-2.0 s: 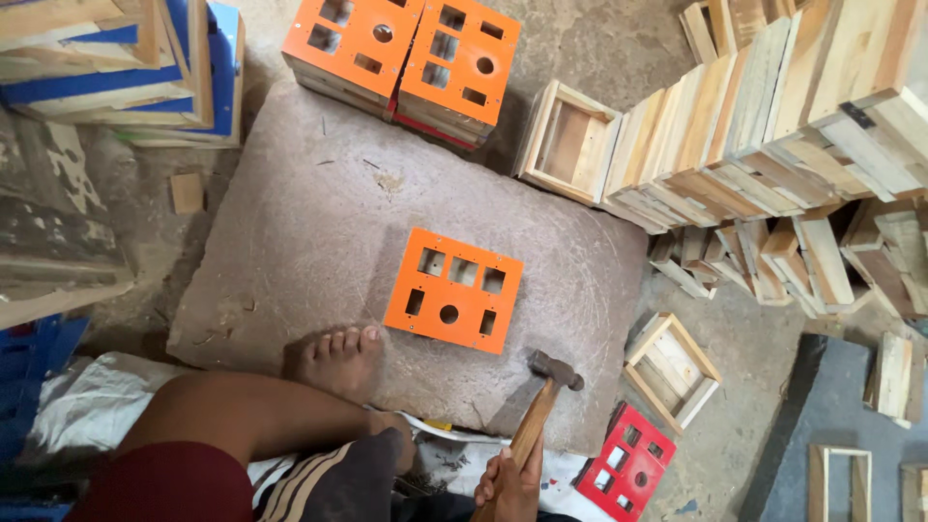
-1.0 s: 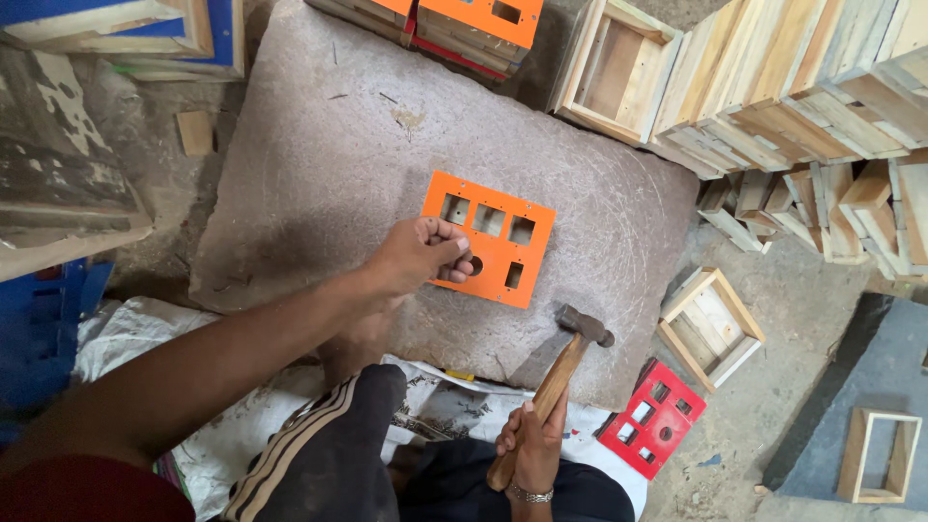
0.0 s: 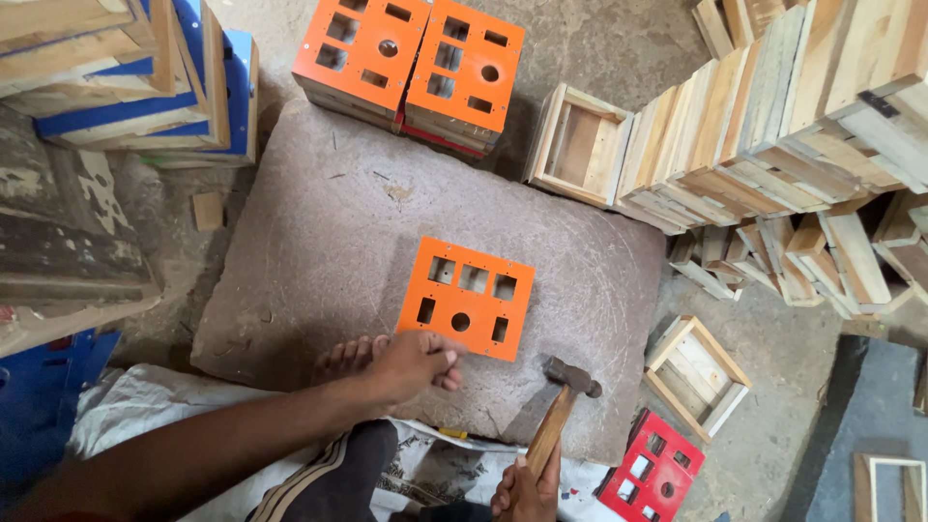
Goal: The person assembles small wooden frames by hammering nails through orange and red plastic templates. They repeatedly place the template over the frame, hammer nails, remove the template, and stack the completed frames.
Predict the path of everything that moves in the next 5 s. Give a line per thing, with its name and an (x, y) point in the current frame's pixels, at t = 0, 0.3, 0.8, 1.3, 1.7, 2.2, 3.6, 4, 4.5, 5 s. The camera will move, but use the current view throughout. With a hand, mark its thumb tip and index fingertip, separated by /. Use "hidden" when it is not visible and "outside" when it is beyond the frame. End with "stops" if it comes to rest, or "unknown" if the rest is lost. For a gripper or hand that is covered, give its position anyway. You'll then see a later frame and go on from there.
hammer with wooden handle: (552, 422) (553, 437) (550, 432) (549, 433) (548, 431) (496, 347) (478, 295) (478, 296) (479, 296) (553, 408)
left hand: (450, 352)/(459, 353) (433, 310)/(440, 303) (430, 270)/(437, 261) (441, 255)/(446, 249) (446, 258)/(448, 257) (444, 257)/(447, 244) (441, 258)/(433, 213) (440, 256)/(430, 207) (427, 247)/(427, 215) (409, 284)/(434, 279)
right hand: (522, 458)/(556, 433) (525, 470)/(556, 444) (520, 469)/(554, 439) (518, 469)/(555, 442) (513, 469)/(557, 444) (475, 409)/(507, 372) (467, 356)/(488, 314) (470, 356)/(491, 314) (471, 363)/(486, 326) (516, 447)/(558, 417)

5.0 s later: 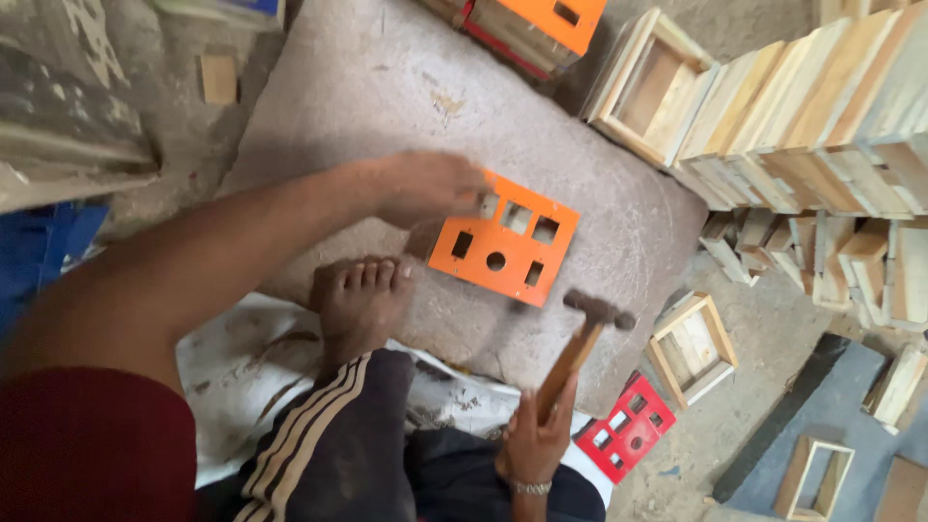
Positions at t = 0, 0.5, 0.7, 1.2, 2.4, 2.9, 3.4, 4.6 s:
wooden box with orange cover plate: (505, 238) (531, 256) (526, 168) outside outside outside outside hidden
hammer with wooden handle: (570, 362) (573, 386) (579, 387) (577, 389) (580, 389) (579, 393) (581, 394) (609, 381)
open wooden box frame: (652, 90) (652, 90) (652, 90) (652, 90) (579, 176) (504, 301) (541, 286) (553, 281)
left hand: (449, 210)/(477, 210) (482, 304)/(489, 295) (477, 226)/(502, 217) outside (566, 238)/(549, 233) (534, 259)/(541, 248) (524, 266)/(528, 256) (504, 263)/(515, 252)
right hand: (526, 393)/(571, 371) (529, 404)/(579, 393) (531, 402)/(579, 393) (529, 409)/(573, 399) (528, 412)/(571, 399) (533, 410)/(574, 396) (533, 414)/(580, 396) (540, 421)/(588, 397)

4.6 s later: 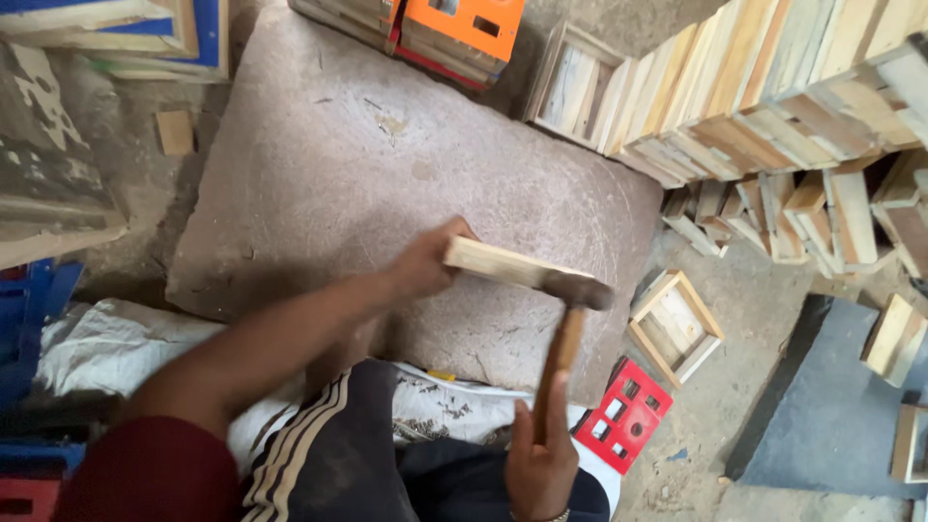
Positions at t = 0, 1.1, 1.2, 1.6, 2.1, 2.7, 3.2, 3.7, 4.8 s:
hammer with wooden handle: (561, 348) (557, 370) (556, 369) (542, 369) stops
open wooden box frame: (515, 271) (489, 248) (469, 241) (449, 239) (463, 275) stops
red plastic plate with cutouts: (625, 416) (625, 416) (625, 416) (625, 416) (636, 414) (573, 325) (461, 269) stops
left hand: (465, 261)/(473, 248) (468, 247)/(461, 220) (453, 235)/(444, 216) (441, 297)/(449, 269) (432, 322)/(454, 319) (438, 253)/(436, 244) (414, 229)/(417, 214) (425, 216)/(433, 204) (410, 251)/(402, 257)
right hand: (517, 404)/(559, 373) (510, 417)/(562, 388) (513, 411)/(564, 386) (508, 400)/(546, 381) (600, 414)/(610, 420) (533, 377)/(548, 366) (461, 339)/(480, 307) (469, 339)/(485, 319) (475, 327)/(522, 292)

